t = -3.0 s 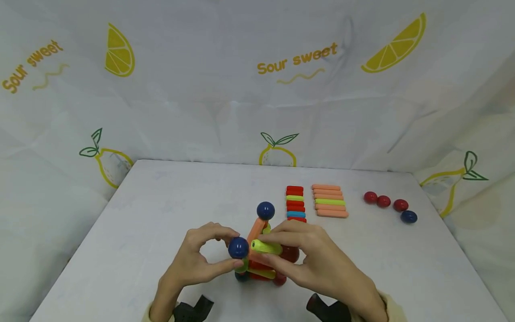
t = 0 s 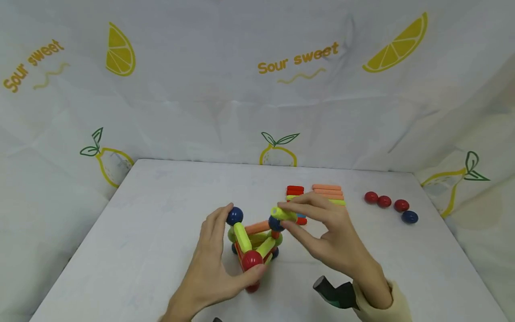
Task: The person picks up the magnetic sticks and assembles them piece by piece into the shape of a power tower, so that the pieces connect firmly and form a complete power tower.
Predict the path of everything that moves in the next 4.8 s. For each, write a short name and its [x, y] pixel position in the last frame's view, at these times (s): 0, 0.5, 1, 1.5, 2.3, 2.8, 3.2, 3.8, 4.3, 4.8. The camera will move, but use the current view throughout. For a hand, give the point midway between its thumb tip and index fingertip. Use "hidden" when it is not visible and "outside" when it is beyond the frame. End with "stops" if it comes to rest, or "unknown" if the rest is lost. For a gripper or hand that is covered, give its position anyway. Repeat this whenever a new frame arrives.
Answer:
magnetic stick-and-ball tower: [254, 245] [259, 252] [257, 248] [261, 246] [250, 238] [270, 248] [272, 245] [266, 245] [275, 244] [275, 243]
short yellow-green magnetic stick: [242, 237] [252, 230] [256, 223] [253, 221] [249, 212] [274, 219] [283, 218] [282, 216] [287, 223] [287, 223]
short yellow-green magnetic stick: [285, 214] [264, 246] [259, 247] [259, 244] [242, 235] [258, 230] [263, 223] stops
short red magnetic stick: [300, 221] [300, 221] [300, 221] [300, 221] [296, 226] [286, 223] [277, 240] [269, 243] [276, 242] [276, 243]
right hand: [288, 220] [265, 253] [262, 254] [303, 202] [299, 227] [289, 225] [278, 247] [271, 251] [301, 210] [298, 218]

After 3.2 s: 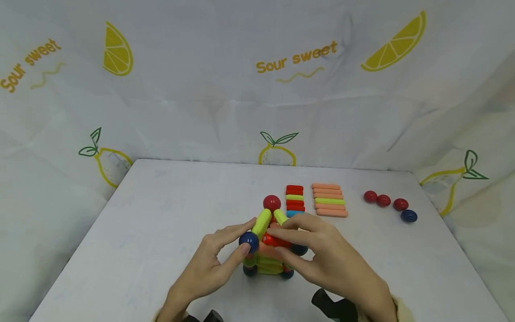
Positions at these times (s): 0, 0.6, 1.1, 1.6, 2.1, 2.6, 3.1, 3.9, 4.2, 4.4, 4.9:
short yellow-green magnetic stick: [282, 218] [281, 216] [286, 222] [286, 223] [286, 222] [286, 222] [275, 220] [276, 224] [276, 224] [277, 224] [280, 232]
short yellow-green magnetic stick: [262, 223] [262, 222] [262, 223] [263, 223] [263, 222] [263, 222] [253, 220] [252, 224] [253, 224] [253, 224] [257, 241]
short red magnetic stick: [276, 241] [268, 243] [275, 242] [275, 243] [275, 243] [275, 243] [264, 239] [263, 244] [264, 244] [264, 244] [278, 259]
short light blue magnetic stick: [294, 214] [294, 214] [294, 214] [294, 216] [287, 181] [277, 189] [268, 185] [267, 191] [266, 191] [267, 190] [262, 204]
short red magnetic stick: [295, 208] [295, 208] [295, 208] [295, 208] [295, 208] [295, 208] [295, 208] [295, 208] [295, 208] [298, 210] [303, 201]
left hand: [260, 234] [260, 237] [263, 239] [263, 239] [263, 239] [265, 240] [254, 236] [253, 241] [253, 241] [254, 241] [254, 256]
right hand: [277, 247] [270, 251] [300, 210] [297, 218] [290, 183] [279, 193] [270, 190] [282, 184] [299, 207] [300, 214] [303, 206]

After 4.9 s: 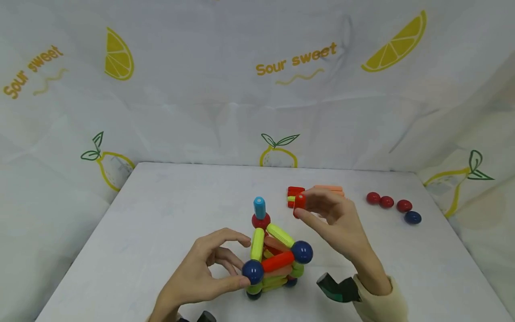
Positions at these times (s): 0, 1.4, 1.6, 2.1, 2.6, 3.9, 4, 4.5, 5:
magnetic stick-and-ball tower: [274, 255] [270, 261] [263, 255] [263, 241] [261, 227] [259, 219] stops
short yellow-green magnetic stick: [281, 235] [273, 236] [261, 229] [255, 217] [252, 205] [249, 197] stops
short yellow-green magnetic stick: [257, 244] [256, 255] [251, 253] [260, 240] [260, 224] [257, 213] stops
short red magnetic stick: [278, 262] [280, 263] [276, 251] [277, 224] [274, 209] [269, 198] stops
short light blue magnetic stick: [260, 207] [247, 218] [233, 222] [233, 222] [234, 210] [232, 200] stops
short red magnetic stick: [299, 205] [301, 234] [285, 217] [271, 192] [265, 179] [259, 170] stops
short red magnetic stick: [291, 205] [291, 205] [291, 205] [291, 205] [295, 212] [279, 205] stops
left hand: [255, 259] [263, 246] [257, 240] [252, 236] [253, 220] [250, 211] stops
right hand: [303, 208] [306, 232] [313, 208] [301, 210] [298, 214] [302, 200] [315, 195] [347, 201] [378, 197]

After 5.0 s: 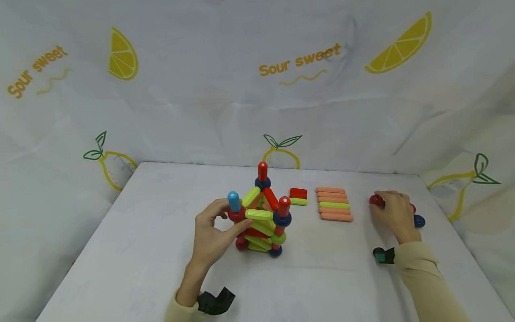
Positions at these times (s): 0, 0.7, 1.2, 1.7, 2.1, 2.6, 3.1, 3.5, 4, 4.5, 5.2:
short yellow-green magnetic stick: [251, 197] [252, 198] [253, 198] [253, 198] [252, 198] [252, 198] [253, 198] [252, 197] [251, 207] [249, 218] [257, 230]
short yellow-green magnetic stick: [259, 215] [261, 215] [260, 216] [261, 215] [261, 215] [260, 215] [261, 215] [261, 215] [265, 223] [270, 232] [279, 219]
short red magnetic stick: [271, 199] [272, 200] [272, 200] [273, 200] [273, 200] [273, 200] [273, 200] [272, 199] [271, 203] [267, 210] [261, 209]
short light blue magnetic stick: [234, 201] [235, 203] [235, 203] [236, 202] [236, 202] [235, 202] [236, 203] [236, 203] [239, 216] [249, 237] [281, 236]
short red magnetic stick: [262, 171] [264, 172] [264, 175] [265, 173] [265, 173] [265, 173] [265, 173] [265, 173] [259, 179] [248, 192] [237, 207]
short red magnetic stick: [284, 207] [287, 208] [287, 208] [287, 207] [287, 208] [287, 208] [286, 211] [288, 210] [290, 211] [294, 212] [286, 192]
red magnetic ball: [376, 201] [299, 158] [268, 159] [267, 158] [267, 158] [267, 159] [267, 159] [267, 159] [259, 164] [251, 177] [239, 191]
red magnetic ball: [391, 205] [391, 205] [391, 205] [388, 205] [387, 205] [335, 172] [288, 195] [287, 194] [292, 196] [295, 196] [284, 175]
red magnetic ball: [413, 208] [413, 208] [413, 208] [413, 208] [413, 208] [413, 208] [413, 208] [410, 209] [408, 209] [397, 201] [343, 184]
left hand: [251, 213] [253, 213] [253, 213] [253, 213] [253, 213] [253, 213] [253, 213] [253, 213] [250, 223] [250, 219] [258, 220]
right hand: [381, 200] [304, 161] [271, 161] [364, 171] [393, 205] [339, 175] [289, 202] [364, 165] [413, 207] [400, 200] [348, 192]

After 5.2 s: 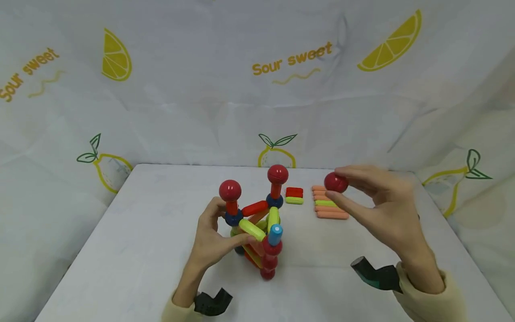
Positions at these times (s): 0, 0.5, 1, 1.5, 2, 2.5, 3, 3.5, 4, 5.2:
magnetic stick-and-ball tower: [257, 227] [261, 216] [261, 216] [261, 216] [261, 215] [261, 215] [260, 216] [261, 218] [261, 218] [243, 211]
short yellow-green magnetic stick: [252, 230] [262, 216] [262, 216] [262, 216] [262, 216] [262, 216] [261, 216] [261, 216] [261, 217] [236, 211]
short yellow-green magnetic stick: [274, 218] [272, 199] [270, 199] [272, 200] [271, 199] [271, 199] [271, 199] hidden hidden hidden
short red magnetic stick: [255, 208] [251, 200] [250, 200] [250, 200] [250, 199] [251, 200] [250, 200] [248, 202] [247, 203] [243, 191]
short light blue magnetic stick: [275, 235] [287, 208] [285, 209] [287, 207] [287, 206] [287, 206] [286, 207] [287, 203] [287, 203] [255, 214]
short red magnetic stick: [232, 207] [238, 207] [237, 207] [237, 208] [237, 207] [238, 207] [237, 207] [238, 207] [238, 207] [217, 189]
short red magnetic stick: [276, 191] [260, 173] stops
red magnetic ball: [230, 191] [236, 190] [235, 192] [236, 192] [235, 191] [235, 191] [235, 191] [235, 191] [236, 191] [214, 173]
red magnetic ball: [278, 174] [261, 158] stops
red magnetic ball: [336, 182] [294, 190] [290, 189] [290, 190] [290, 190] [290, 190] [292, 188] [289, 190] [288, 192] [254, 198]
long peach magnetic stick: [332, 216] [332, 216] [332, 216] [332, 216] [325, 217] [319, 181] [254, 175] [253, 196] [252, 201] [228, 199]
left hand: [252, 220] [253, 213] [247, 209] [247, 210] [247, 210] [247, 210] [247, 210] [246, 209] [247, 209] [237, 202]
right hand: [340, 190] [294, 198] [290, 194] [326, 202] [330, 221] [323, 179] [275, 170] [260, 198] [261, 203] [320, 185]

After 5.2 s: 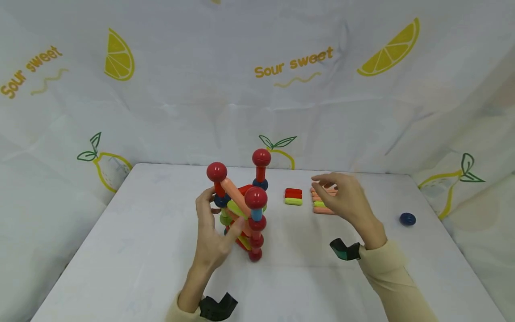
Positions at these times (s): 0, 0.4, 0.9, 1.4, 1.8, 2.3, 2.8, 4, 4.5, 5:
magnetic stick-and-ball tower: [245, 210] [245, 210] [270, 222] [271, 224] [271, 224] [269, 224] [270, 224] [254, 210] [265, 219] [273, 230]
short yellow-green magnetic stick: [237, 210] [237, 210] [262, 213] [264, 215] hidden hidden hidden [259, 195] [267, 208] [285, 223]
short yellow-green magnetic stick: hidden hidden [273, 230] [273, 232] [274, 232] [274, 233] [273, 234] [240, 214] [252, 218] [264, 223]
short red magnetic stick: [245, 191] [245, 190] [279, 210] [283, 213] hidden hidden hidden [267, 210] [268, 227] [273, 242]
short light blue magnetic stick: [257, 214] [255, 216] [247, 226] [249, 225] [248, 224] [248, 224] [249, 224] [230, 185] hidden hidden
short red magnetic stick: [220, 189] [220, 189] [268, 185] [273, 187] [273, 186] [274, 186] [274, 186] [276, 182] [290, 208] [301, 236]
short red magnetic stick: [261, 174] [263, 175] [299, 219] [300, 223] hidden hidden hidden [254, 221] [246, 231] [248, 232]
red magnetic ball: [216, 173] [218, 172] [266, 169] [271, 170] [272, 169] [272, 170] [273, 170] [277, 166] [294, 192] [307, 220]
red magnetic ball: [262, 158] [264, 159] [303, 203] [303, 208] [304, 207] [302, 212] [300, 215] [252, 204] [243, 214] [245, 214]
red magnetic ball: [256, 198] [254, 200] [244, 209] [245, 208] [246, 207] [245, 207] [245, 207] [230, 168] [248, 171] [276, 177]
long peach magnetic stick: [236, 196] [235, 195] [260, 195] [263, 197] [263, 195] [263, 194] [264, 194] [256, 180] [269, 195] [285, 210]
long peach magnetic stick: [324, 211] [323, 211] [320, 200] [289, 177] [276, 208] [269, 216] [271, 217] [239, 189] [248, 193] [264, 206]
long yellow-green magnetic stick: [320, 204] [320, 204] hidden hidden hidden hidden hidden [323, 205] [322, 211] [325, 162]
left hand: [239, 201] [249, 205] [261, 231] [261, 230] [261, 230] [261, 229] [250, 217] [251, 210] [261, 222] [267, 235]
right hand: [320, 186] [326, 214] [321, 200] [294, 178] [275, 214] [273, 223] [272, 223] [325, 205] [325, 213] [330, 159]

